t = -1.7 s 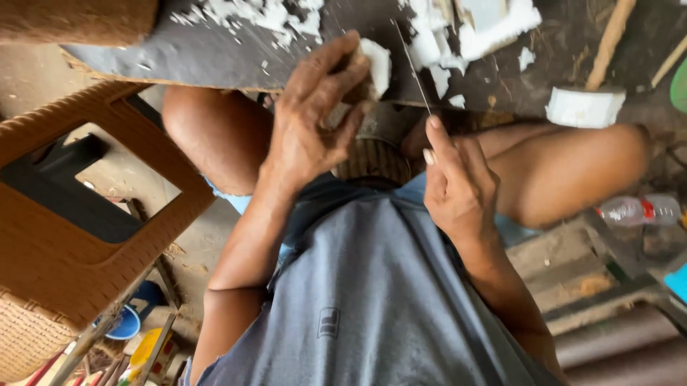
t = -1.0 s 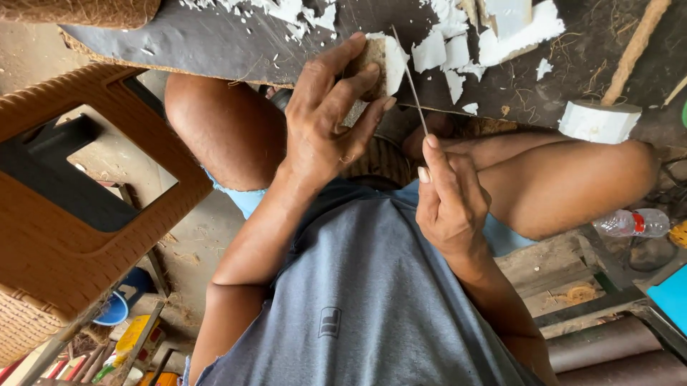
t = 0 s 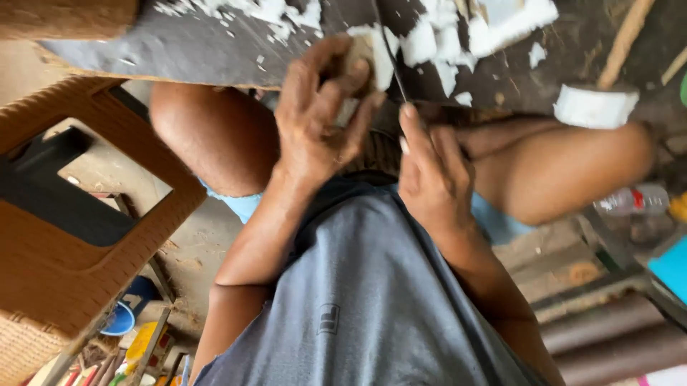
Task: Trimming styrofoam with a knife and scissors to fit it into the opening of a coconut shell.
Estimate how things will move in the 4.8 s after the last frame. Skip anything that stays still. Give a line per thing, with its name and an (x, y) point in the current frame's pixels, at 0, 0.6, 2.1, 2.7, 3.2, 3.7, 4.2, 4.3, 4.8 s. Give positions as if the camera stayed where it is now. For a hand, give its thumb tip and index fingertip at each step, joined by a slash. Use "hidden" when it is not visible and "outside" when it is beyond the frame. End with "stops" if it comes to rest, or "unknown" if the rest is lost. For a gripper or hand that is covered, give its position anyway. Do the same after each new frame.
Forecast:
round styrofoam piece with gray-brown face: (369, 57) (357, 65) (354, 59) (348, 67) (351, 62) (355, 55) (354, 56) (356, 58) (351, 69)
knife with wooden handle: (397, 77) (408, 96) (396, 71) (405, 78) (391, 88) (383, 68) (396, 87) (391, 74) (404, 103)
left hand: (375, 89)/(358, 69) (377, 109)/(356, 61) (360, 86)/(351, 69) (370, 104)/(340, 61) (363, 90)/(351, 61) (360, 85)/(350, 57) (363, 81)/(357, 61) (364, 83)/(355, 61) (372, 107)/(343, 61)
right hand: (411, 142)/(408, 110) (420, 161)/(423, 130) (419, 127)/(405, 99) (420, 151)/(425, 120) (408, 153)/(408, 121) (401, 128)/(396, 100) (408, 148)/(408, 117) (408, 132)/(402, 103) (418, 166)/(419, 135)

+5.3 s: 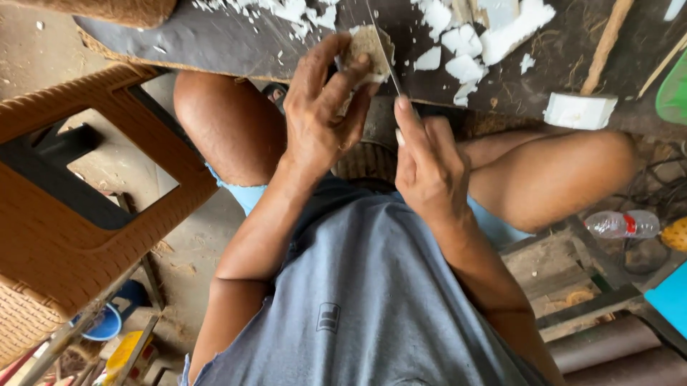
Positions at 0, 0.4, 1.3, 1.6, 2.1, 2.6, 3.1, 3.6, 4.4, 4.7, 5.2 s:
round styrofoam piece with gray-brown face: (368, 54) (375, 46) (380, 44) (378, 44) (378, 58) (377, 53) (384, 47) (389, 50) (374, 62) (374, 58) (381, 51)
knife with wooden handle: (392, 74) (400, 67) (440, 69) (406, 60) (420, 82) (407, 86) (406, 68) (408, 67) (417, 97) (407, 97) (403, 66)
left hand: (372, 77)/(365, 57) (375, 67)/(369, 50) (377, 70)/(374, 51) (377, 69)/(372, 52) (389, 96)/(366, 41) (383, 79)/(373, 53) (387, 71)/(377, 51) (387, 74)/(381, 53) (387, 88)/(369, 54) (378, 83)/(367, 50) (383, 78)/(372, 54)
right hand: (406, 131)/(404, 102) (415, 121)/(411, 94) (448, 130)/(452, 100) (421, 119)/(418, 92) (432, 147)/(436, 117) (414, 146)/(416, 117) (416, 126)/(417, 96) (415, 128)/(418, 96) (430, 156)/(430, 128) (424, 150)/(419, 124) (421, 122)/(414, 91)

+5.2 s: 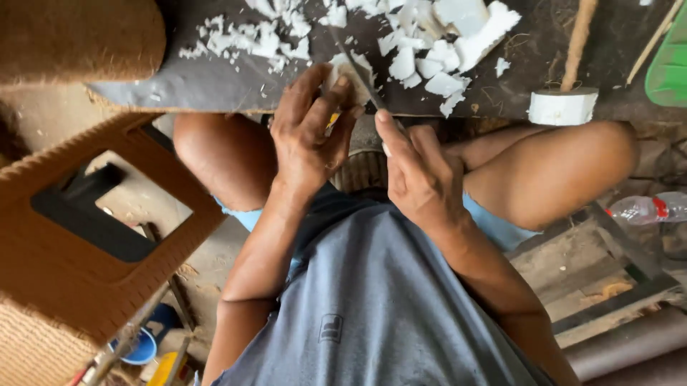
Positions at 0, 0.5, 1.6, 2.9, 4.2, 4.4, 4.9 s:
round styrofoam piece with gray-brown face: (350, 78) (355, 79) (306, 101) (387, 190) (386, 14) (262, 122) outside
knife with wooden handle: (370, 91) (381, 89) (361, 48) (383, 50) stops
left hand: (357, 102)/(341, 83) (354, 101)/(347, 82) (265, 117)/(279, 70) (385, 214)/(372, 197) (385, 45)/outside (244, 124)/(245, 27) outside
right hand: (398, 140)/(384, 113) (405, 139)/(398, 111) (320, 190)/(342, 96) (413, 177)/(404, 149) unknown

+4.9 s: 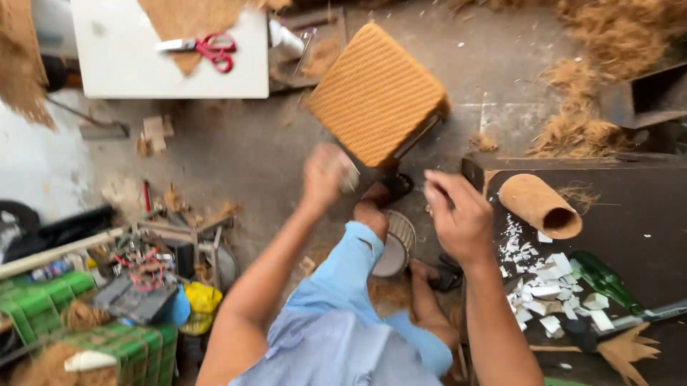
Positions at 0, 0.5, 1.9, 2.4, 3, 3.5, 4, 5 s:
round styrofoam piece with gray-brown face: (346, 172) (252, 71) (485, 299) (530, 327) (528, 286) (499, 283) (487, 291) (476, 289)
red-handled scissors: (200, 46) (200, 46) (454, 289) (490, 341) (477, 289) (475, 293) (467, 300) (461, 304)
left hand: (347, 161)/(346, 151) (241, 53)/(231, 48) (498, 315)/(504, 319) (538, 308)/(543, 315) (521, 288)/(538, 274) (493, 292)/(512, 278) (481, 297)/(500, 292) (470, 294)/(488, 290)
right hand: (427, 186)/(425, 173) (243, 37)/(247, 13) (484, 339)/(485, 311) (482, 368)/(499, 348) (468, 301)/(479, 289) (450, 292)/(477, 297) (442, 297)/(467, 303) (435, 300)/(461, 309)

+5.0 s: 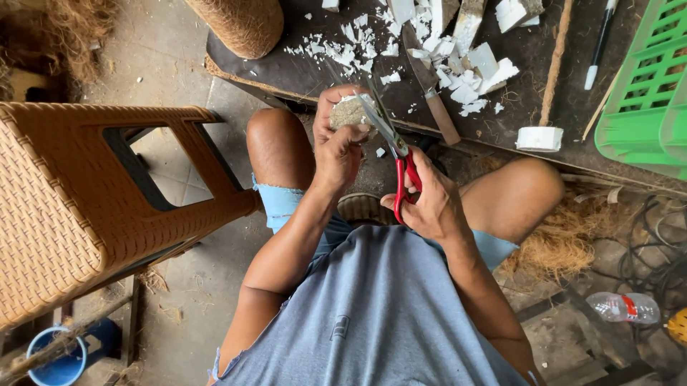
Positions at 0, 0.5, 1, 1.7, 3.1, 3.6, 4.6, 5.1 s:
round styrofoam piece with gray-brown face: (352, 116) (355, 119) (357, 121) (364, 123) (381, 128) (390, 108) (385, 104) (387, 110)
red-handled scissors: (398, 149) (403, 150) (409, 152) (414, 156) (426, 161) (426, 151) (424, 136) (428, 141)
left hand: (365, 129)/(355, 94) (367, 134)/(357, 99) (368, 139)/(368, 105) (373, 142)/(379, 106) (378, 149)/(397, 115) (395, 120)/(388, 93) (392, 112)/(390, 84) (394, 117)/(393, 86)
right hand: (382, 198)/(403, 151) (385, 201)/(407, 156) (390, 200)/(414, 154) (394, 203)/(420, 156) (408, 211)/(432, 167) (410, 193)/(424, 161) (405, 183)/(428, 149) (407, 192)/(433, 157)

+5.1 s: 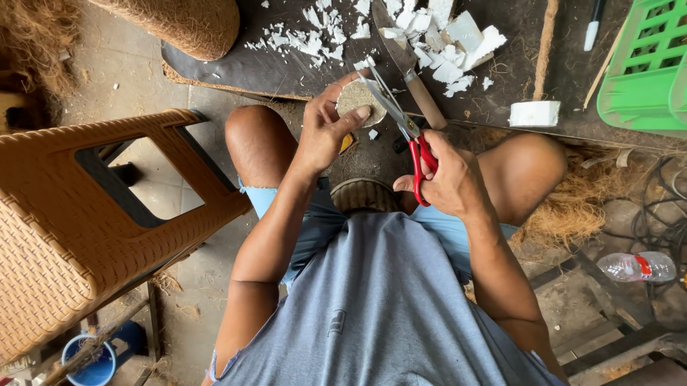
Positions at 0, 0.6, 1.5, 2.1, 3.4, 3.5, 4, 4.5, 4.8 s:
round styrofoam piece with gray-brown face: (361, 103) (364, 111) (371, 113) (375, 115) (379, 91) (376, 86) (378, 94) stops
red-handled scissors: (410, 130) (416, 134) (422, 140) (425, 138) (432, 122) (429, 120) (424, 118) (429, 122) (431, 121)
left hand: (368, 111)/(365, 75) (370, 119)/(370, 79) (379, 119)/(365, 89) (386, 122)/(373, 92) (390, 104)/(379, 73) (388, 98)/(376, 72) (392, 97)/(387, 74) (390, 104)/(387, 79) (396, 106)/(393, 78)
right hand: (392, 188)/(418, 146) (398, 192)/(431, 161) (405, 195)/(429, 149) (409, 195)/(435, 150) (417, 177)/(445, 143) (413, 175)/(441, 139) (407, 170)/(435, 133) (415, 179)/(441, 138) (412, 180)/(439, 135)

